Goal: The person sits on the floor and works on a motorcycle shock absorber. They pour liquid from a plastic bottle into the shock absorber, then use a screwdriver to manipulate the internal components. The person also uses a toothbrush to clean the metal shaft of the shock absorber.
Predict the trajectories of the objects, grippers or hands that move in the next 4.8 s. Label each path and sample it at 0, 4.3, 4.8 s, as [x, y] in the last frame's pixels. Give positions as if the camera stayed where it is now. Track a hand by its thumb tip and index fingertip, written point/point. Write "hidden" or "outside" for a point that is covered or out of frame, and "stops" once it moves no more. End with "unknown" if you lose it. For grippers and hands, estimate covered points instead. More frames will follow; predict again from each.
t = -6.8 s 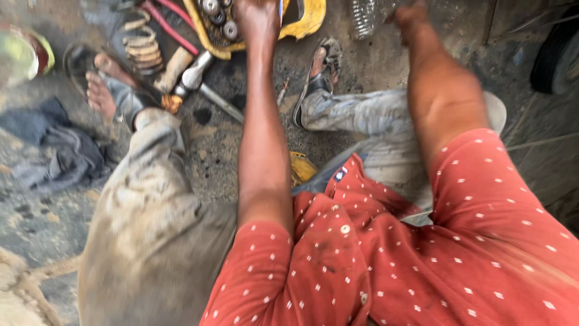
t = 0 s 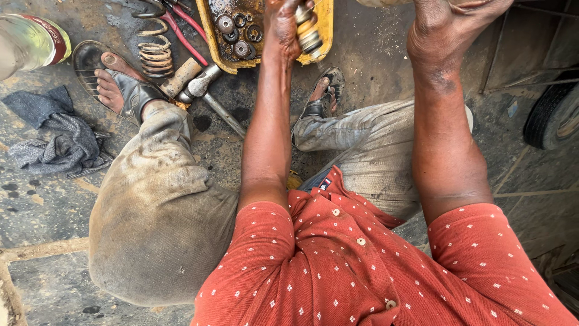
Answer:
black shock absorber with metal shaft: [305, 23] [332, 28] [334, 34]

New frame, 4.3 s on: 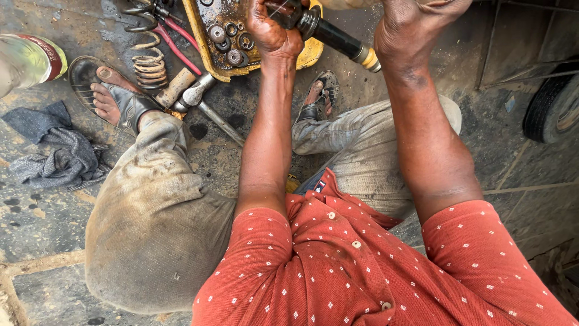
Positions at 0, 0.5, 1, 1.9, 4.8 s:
black shock absorber with metal shaft: [321, 30] [323, 36] [285, 11] [296, 7] outside
clear plastic bottle with blue cap: hidden hidden [446, 7] [392, 21] outside
left hand: outside outside outside [300, 11]/outside [292, 3]/outside

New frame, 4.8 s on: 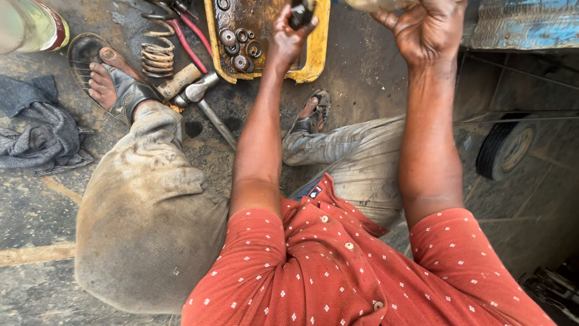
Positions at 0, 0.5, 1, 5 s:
black shock absorber with metal shaft: [301, 14] [315, 29] [311, 42] [308, 36]
clear plastic bottle with blue cap: [394, 5] [426, 11] hidden [396, 24]
left hand: [311, 22]/[304, 12] outside [269, 1]/[303, 7] [303, 6]/[315, 11]
right hand: outside [394, 6]/outside unknown

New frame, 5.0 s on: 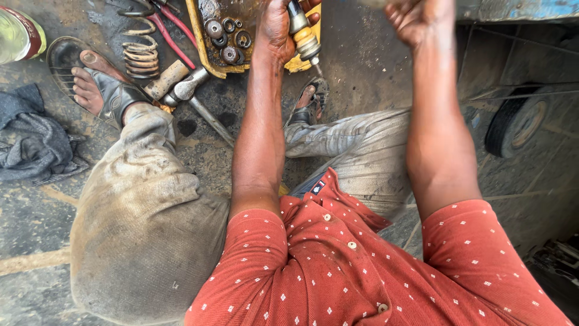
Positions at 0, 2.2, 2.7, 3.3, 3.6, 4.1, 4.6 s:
black shock absorber with metal shaft: [299, 20] hidden [276, 3] outside [289, 0] outside outside
clear plastic bottle with blue cap: [389, 3] [383, 25] [383, 25] outside outside outside outside
right hand: outside [343, 11]/[333, 24] [366, 7]/[343, 29] outside outside outside outside

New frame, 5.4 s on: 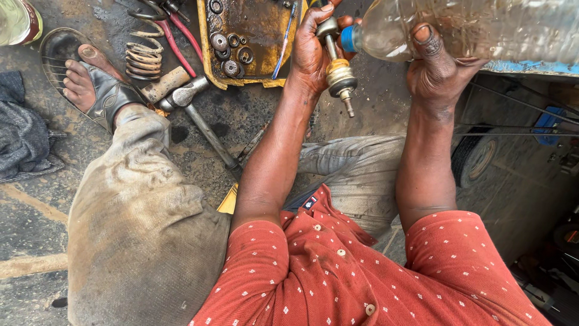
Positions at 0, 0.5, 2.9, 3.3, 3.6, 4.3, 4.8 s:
black shock absorber with metal shaft: [327, 32] [331, 33] [318, 62] [312, 53] [308, 51] [297, 45] [298, 41]
clear plastic bottle with blue cap: [466, 29] [445, 12] hidden hidden [397, 27] hidden hidden
left hand: [325, 8]/outside [342, 13]/[334, 2] unknown
right hand: [423, 37]/outside [455, 3]/outside [313, 108]/[314, 80] [307, 95]/[304, 72] [298, 84]/[297, 86] [302, 95]/[302, 96] [297, 113]/[310, 102]

